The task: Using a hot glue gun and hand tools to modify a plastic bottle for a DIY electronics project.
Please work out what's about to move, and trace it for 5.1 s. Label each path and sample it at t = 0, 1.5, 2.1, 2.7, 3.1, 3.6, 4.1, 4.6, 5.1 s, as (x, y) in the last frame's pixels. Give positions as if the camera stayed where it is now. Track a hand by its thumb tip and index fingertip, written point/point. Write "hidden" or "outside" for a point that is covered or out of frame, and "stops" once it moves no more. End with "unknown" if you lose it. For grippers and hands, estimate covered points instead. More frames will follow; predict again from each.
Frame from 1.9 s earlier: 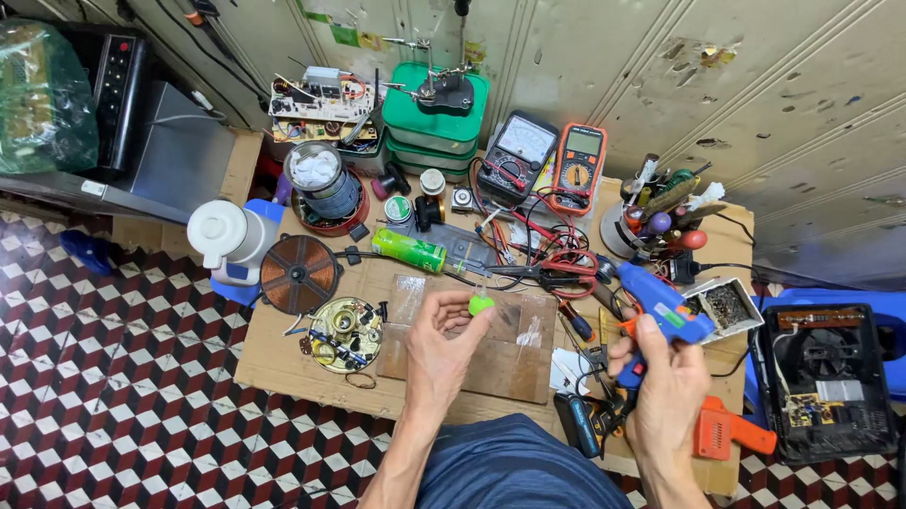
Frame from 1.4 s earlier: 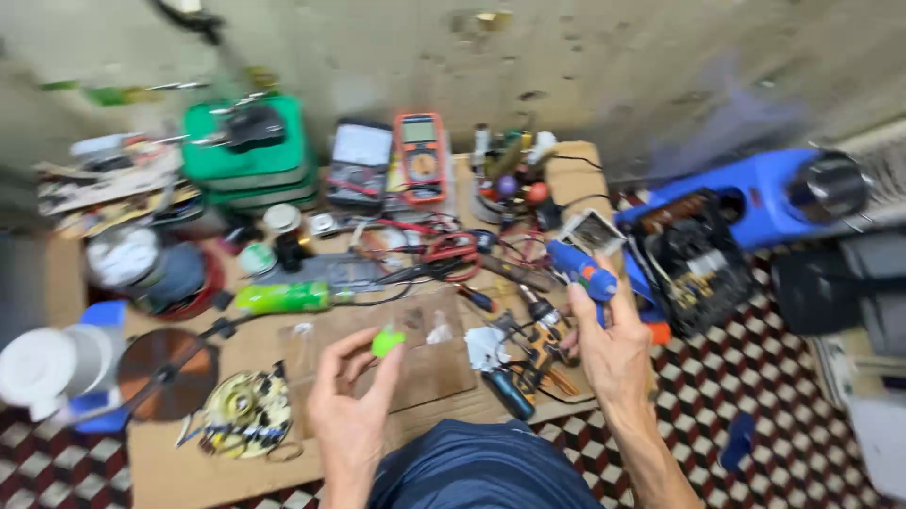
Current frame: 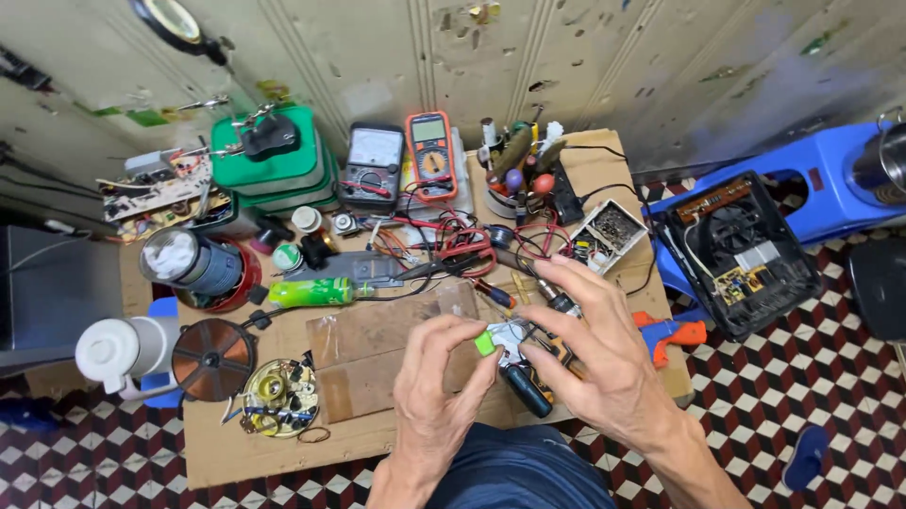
green bottle cap with thin tube: (486, 342) (399, 353) (393, 354) (403, 354) (402, 361) (408, 365) (412, 359) stops
left hand: (491, 354)/(473, 324) (367, 344)/(395, 350) (376, 361)/(385, 339) (411, 369)/(373, 347) (411, 372)/(373, 354) (410, 372)/(379, 361) (426, 369)/(394, 349) (426, 366)/(405, 340) (391, 352)/(411, 350)
right hand: (528, 347)/(530, 301) (451, 319)/(442, 317) (428, 345)/(420, 335) (433, 334)/(423, 335) (435, 336)/(419, 337) (424, 348)/(416, 347) (428, 346)/(422, 345) (439, 342)/(433, 342) (440, 345)/(433, 345)

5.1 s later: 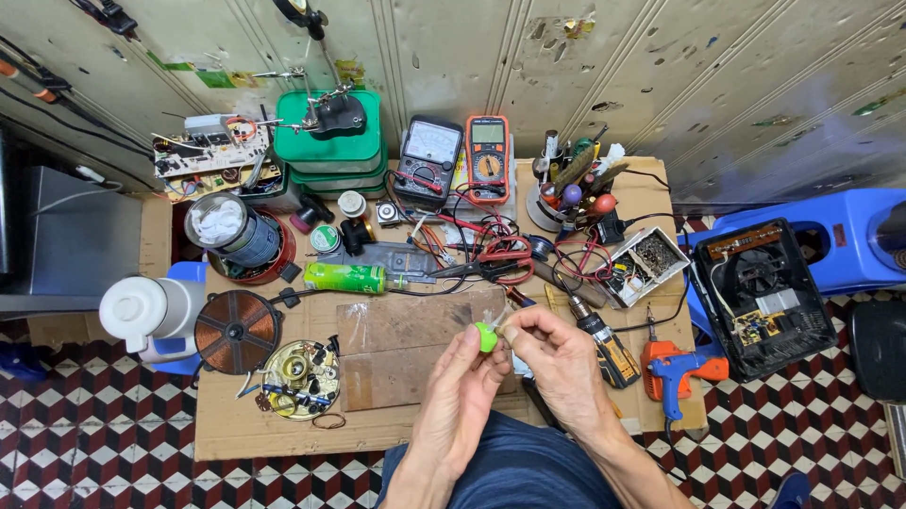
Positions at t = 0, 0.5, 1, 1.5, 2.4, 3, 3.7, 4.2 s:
blue hot glue gun: (675, 370) (675, 370) (675, 370) (675, 370) (687, 367) (732, 379) (499, 424) (490, 416)
green bottle cap with thin tube: (486, 336) (470, 332) (484, 336) (532, 353) (555, 359) (548, 359) (384, 362) (402, 353)
left hand: (468, 333)/(484, 334) (447, 328)/(469, 332) (458, 326)/(494, 329) (507, 338)/(530, 345) (540, 354)/(544, 335) (544, 377)/(538, 341) (368, 377)/(383, 343) (385, 371)/(396, 331)
right hand: (512, 333)/(503, 332) (547, 324)/(527, 338) (524, 331)/(512, 313) (552, 350)/(544, 348) (675, 399)/(705, 386) (711, 399)/(715, 387) (478, 456)/(475, 416) (471, 444)/(464, 420)

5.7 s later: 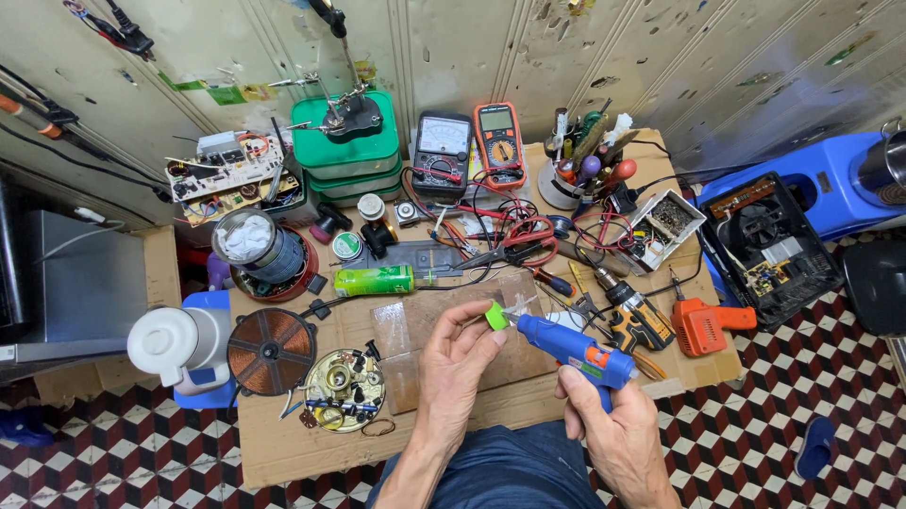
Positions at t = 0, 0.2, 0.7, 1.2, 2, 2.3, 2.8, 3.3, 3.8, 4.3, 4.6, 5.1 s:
left hand: (500, 339)/(489, 306) (499, 338)/(488, 305) (500, 340)/(489, 305) (502, 335)/(487, 302) (504, 339)/(492, 306) (503, 336)/(490, 305) (507, 340)/(492, 307) (496, 328)/(490, 302) (496, 333)/(490, 304) (496, 332)/(489, 303) (503, 339)/(493, 305) (488, 325)/(488, 300)
right hand: (568, 375)/(563, 386) (570, 378)/(566, 378) (569, 378)/(567, 369) (570, 375)/(567, 375) stops

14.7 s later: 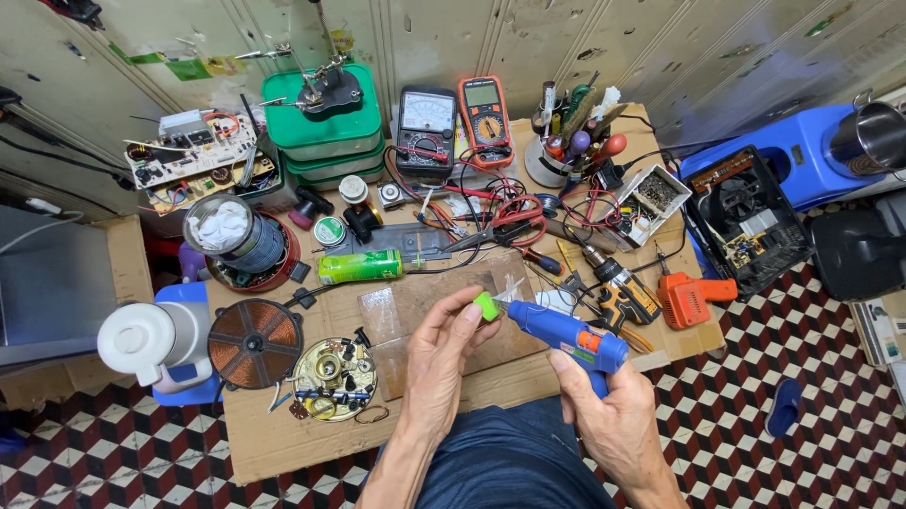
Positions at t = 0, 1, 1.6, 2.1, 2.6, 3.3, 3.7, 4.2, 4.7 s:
left hand: (471, 310)/(481, 291) (480, 317)/(482, 288) (470, 313)/(476, 288) (483, 320)/(476, 288) (485, 322)/(474, 290) (470, 309)/(474, 289) (485, 316)/(470, 290) (483, 322)/(462, 293) (483, 321)/(463, 292)
right hand: (558, 359)/(562, 340) (561, 362)/(564, 343) (560, 361)/(559, 358) (558, 360)/(561, 350) (558, 363)/(560, 346) (561, 352)/(561, 347) (559, 353)/(557, 350) (551, 355)/(549, 354) (547, 355)/(547, 353)

